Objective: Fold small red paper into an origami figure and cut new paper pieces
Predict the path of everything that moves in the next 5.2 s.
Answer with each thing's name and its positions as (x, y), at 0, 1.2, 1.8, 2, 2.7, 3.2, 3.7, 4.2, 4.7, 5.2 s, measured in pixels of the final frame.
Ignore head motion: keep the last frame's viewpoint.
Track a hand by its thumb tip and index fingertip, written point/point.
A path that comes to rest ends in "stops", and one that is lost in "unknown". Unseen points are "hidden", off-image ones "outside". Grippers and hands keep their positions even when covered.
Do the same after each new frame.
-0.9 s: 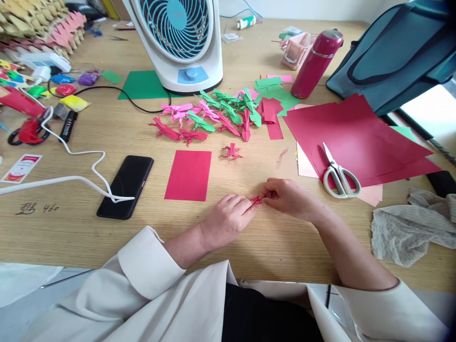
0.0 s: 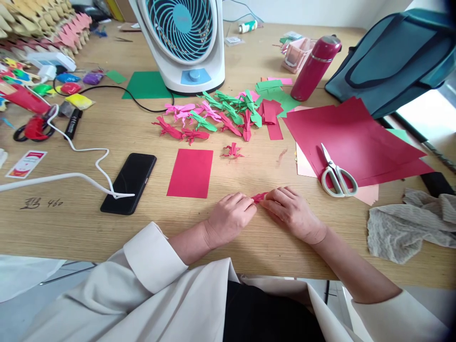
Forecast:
left hand: (251, 208)/(251, 211) (253, 209)/(256, 206) (253, 209)/(259, 203) (253, 209)/(260, 204) (252, 214)/(259, 203) (254, 213)/(261, 203) (254, 211)/(262, 206) (247, 195)/(257, 187) (251, 188)/(254, 190) (251, 189)/(253, 192)
right hand: (266, 206)/(263, 207) (264, 209)/(260, 211) (268, 214)/(263, 212) (269, 215)/(265, 214) (267, 218)/(266, 218) (269, 213)/(264, 206) (268, 211)/(259, 200) (268, 212)/(258, 203) stops

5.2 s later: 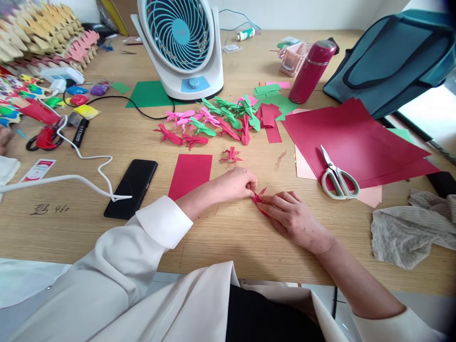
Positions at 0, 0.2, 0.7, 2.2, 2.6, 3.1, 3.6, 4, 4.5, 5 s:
left hand: (250, 193)/(252, 195) (251, 194)/(252, 196) (256, 197)/(254, 197) (256, 203)/(253, 205) (251, 207)/(253, 206) (248, 208)/(253, 206) (247, 208)/(252, 204) (241, 210)/(250, 203) (248, 199)/(246, 200) (257, 193)/(254, 195)
right hand: (269, 215)/(254, 204) (269, 214)/(255, 204) (269, 214)/(255, 205) (269, 213)/(254, 204) (268, 214)/(255, 205) (266, 214)/(252, 203) (263, 213)/(253, 204) (263, 212)/(253, 205) (265, 213)/(254, 204) (270, 194)/(275, 190)

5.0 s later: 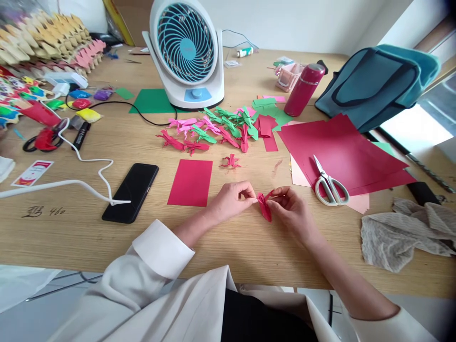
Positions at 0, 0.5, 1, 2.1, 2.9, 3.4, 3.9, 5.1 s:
small red origami figure: (264, 204) (250, 193) (250, 192) (255, 190) (257, 191) (255, 188) (256, 186) (256, 194)
left hand: (256, 199)/(252, 201) (251, 189)/(249, 184) (254, 190)/(248, 189) (260, 197)/(248, 197) (253, 194)/(254, 196) (253, 192)/(247, 194) stops
right hand: (267, 200)/(272, 196) (250, 190)/(254, 190) (253, 193)/(256, 190) (256, 193)/(255, 192) (256, 193)/(257, 197) (255, 192)/(256, 194) (256, 189)/(255, 190) (257, 198)/(255, 196)

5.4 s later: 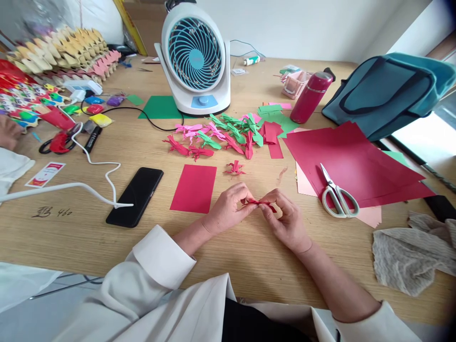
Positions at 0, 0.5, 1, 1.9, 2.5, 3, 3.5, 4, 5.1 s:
right hand: (262, 206)/(261, 208) (262, 206)/(261, 209) (261, 207)/(261, 212) (261, 205)/(261, 209) (260, 203)/(264, 209) (255, 206)/(257, 209) (252, 209)/(261, 217) (247, 214)/(257, 223) (261, 199)/(262, 202)

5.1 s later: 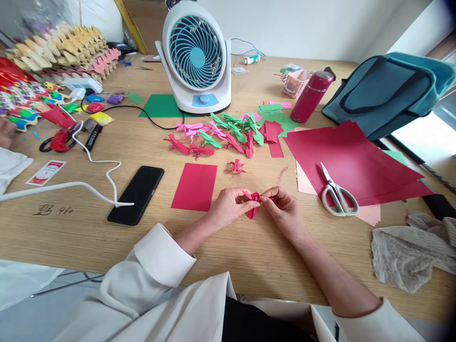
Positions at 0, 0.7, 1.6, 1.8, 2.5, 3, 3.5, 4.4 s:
small red origami figure: (254, 202) (256, 203) (264, 202) (264, 203) (263, 206) (260, 205) (265, 204) (265, 207)
left hand: (260, 204)/(255, 205) (262, 205)/(257, 204) (255, 200)/(263, 200) (257, 201)/(260, 204) (257, 203)/(261, 208) (260, 207)/(259, 206) (259, 201)/(259, 204) (260, 205)/(260, 210)
right hand: (261, 197)/(262, 200) (260, 199)/(262, 201) (266, 199)/(264, 200) (266, 201)/(265, 203) (265, 206)/(265, 207) (261, 207)/(261, 206) (268, 205)/(268, 206) (267, 207)/(266, 210)

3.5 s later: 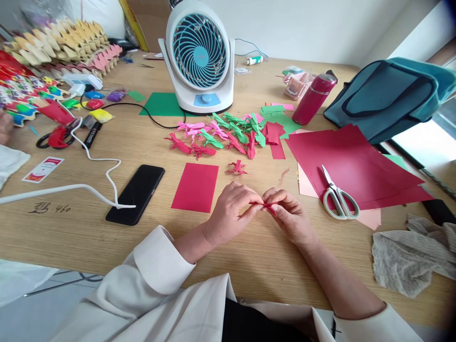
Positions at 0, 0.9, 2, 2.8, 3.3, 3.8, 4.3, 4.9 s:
small red origami figure: (267, 206) (268, 209) (259, 203) (259, 205) (262, 203) (259, 204) stops
left hand: (261, 203)/(262, 206) (262, 207)/(262, 213) (257, 201)/(254, 203) (263, 207)/(256, 208) (263, 207)/(256, 212) (258, 211)/(252, 215) (261, 211)/(254, 215) (262, 203)/(257, 202)
right hand: (271, 207)/(271, 208) (269, 209)/(269, 212) (263, 204)/(262, 201) (262, 202)/(264, 205) (261, 203)/(263, 206) (260, 205)/(262, 211) (258, 206)/(263, 211) (262, 203)/(263, 199)

